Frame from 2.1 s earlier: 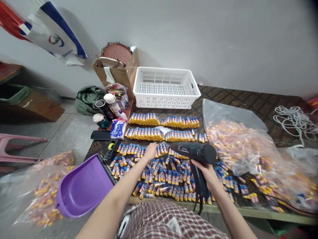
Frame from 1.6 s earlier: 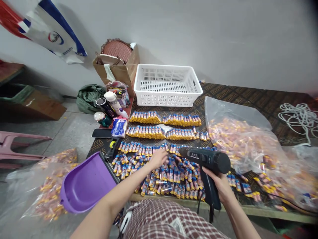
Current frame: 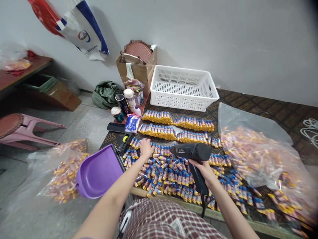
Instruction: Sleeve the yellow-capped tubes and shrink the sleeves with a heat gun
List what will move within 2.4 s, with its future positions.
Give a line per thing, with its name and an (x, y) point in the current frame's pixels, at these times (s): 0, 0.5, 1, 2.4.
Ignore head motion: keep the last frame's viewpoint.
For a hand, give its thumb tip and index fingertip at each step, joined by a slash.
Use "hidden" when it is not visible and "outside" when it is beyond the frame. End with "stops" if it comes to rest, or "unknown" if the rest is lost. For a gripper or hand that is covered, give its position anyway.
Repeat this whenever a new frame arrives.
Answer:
left hand: (155, 148)/(153, 143) (149, 146)/(144, 140) (146, 150)/(141, 144) (125, 172)/(124, 167)
right hand: (189, 160)/(189, 162) (185, 158)/(185, 160) (186, 159)/(187, 160) (148, 155)/(150, 153)

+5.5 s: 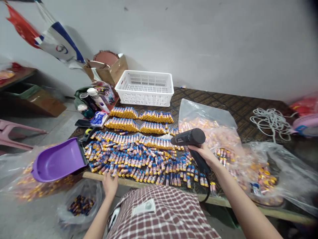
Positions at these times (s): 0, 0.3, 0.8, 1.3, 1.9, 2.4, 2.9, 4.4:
left hand: (116, 174)/(113, 170) (125, 161)/(124, 158) (141, 144)/(145, 141) (174, 145)/(173, 142) (164, 146)/(163, 143) (152, 139)/(150, 134) (135, 153)/(132, 152) (138, 152)/(138, 151)
right hand: (188, 147)/(188, 146) (193, 144)/(193, 145) (191, 134)/(191, 134) (223, 151)/(221, 151) (198, 143)/(198, 144) (184, 140)/(183, 141) (167, 136)/(167, 137) (174, 138)/(175, 139)

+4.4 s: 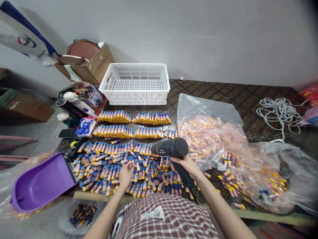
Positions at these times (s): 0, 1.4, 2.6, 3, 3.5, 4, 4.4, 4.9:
left hand: (133, 166)/(132, 164) (160, 156)/(160, 158) (122, 180)/(125, 177) (121, 183)/(123, 180) (123, 202)/(124, 198) (114, 204)/(116, 199) (90, 193)/(94, 190) (82, 185)/(87, 183)
right hand: (172, 158)/(172, 156) (196, 157)/(195, 156) (154, 154)/(156, 155) (174, 162)/(175, 161) (203, 163)/(203, 164) (166, 165)/(166, 165) (128, 156)/(131, 159) (100, 158)/(105, 158)

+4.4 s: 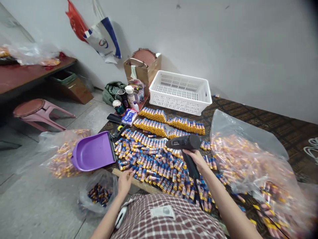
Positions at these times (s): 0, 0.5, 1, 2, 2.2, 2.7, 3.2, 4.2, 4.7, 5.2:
left hand: (132, 174)/(133, 172) (125, 165)/(128, 164) (164, 149)/(158, 141) (138, 152)/(138, 150) (148, 146)/(148, 143) (147, 141)/(143, 136) (132, 137)/(134, 136) (159, 150)/(161, 143) (175, 148)/(175, 146) (178, 151)/(178, 147)
right hand: (183, 150)/(183, 154) (158, 144)/(159, 146) (209, 164)/(210, 165) (165, 147)/(166, 147) (180, 150)/(181, 152) (186, 152)/(187, 154) (162, 141)/(162, 143) (201, 154)/(201, 158) (224, 169)/(221, 170) (248, 180)/(245, 181)

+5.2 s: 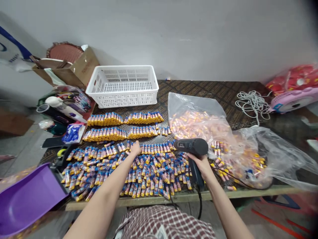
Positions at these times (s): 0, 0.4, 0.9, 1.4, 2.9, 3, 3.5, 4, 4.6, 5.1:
left hand: (140, 149)/(139, 144) (130, 153)/(128, 149) (114, 156)/(111, 151) (105, 157)/(106, 154) (174, 155)/(174, 149) (173, 159)/(174, 155) (161, 159)/(158, 155) (144, 153)/(146, 152) (149, 157)/(146, 156) (144, 148)/(140, 144)
right hand: (188, 155)/(188, 155) (163, 152)/(164, 152) (140, 155)/(141, 155) (148, 153)/(150, 154) (207, 162)/(204, 161) (202, 159)/(201, 159) (181, 158)/(181, 157) (170, 159)/(171, 157) (173, 154)/(173, 154) (168, 155)/(168, 155)

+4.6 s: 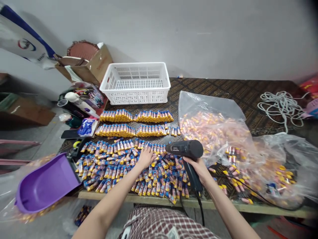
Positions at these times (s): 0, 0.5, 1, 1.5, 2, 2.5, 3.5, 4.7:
left hand: (157, 157)/(153, 155) (152, 147)/(148, 142) (146, 159)/(148, 158) (133, 167)/(135, 166) (187, 142)/(187, 140) (206, 132)/(209, 130) (176, 144)/(172, 147) (173, 147)/(172, 140)
right hand: (184, 158)/(184, 157) (178, 158)/(178, 157) (161, 152)/(162, 154) (156, 154)/(158, 151) (213, 191)/(208, 188) (217, 192)/(211, 189) (215, 173)/(213, 169) (223, 175)/(222, 170)

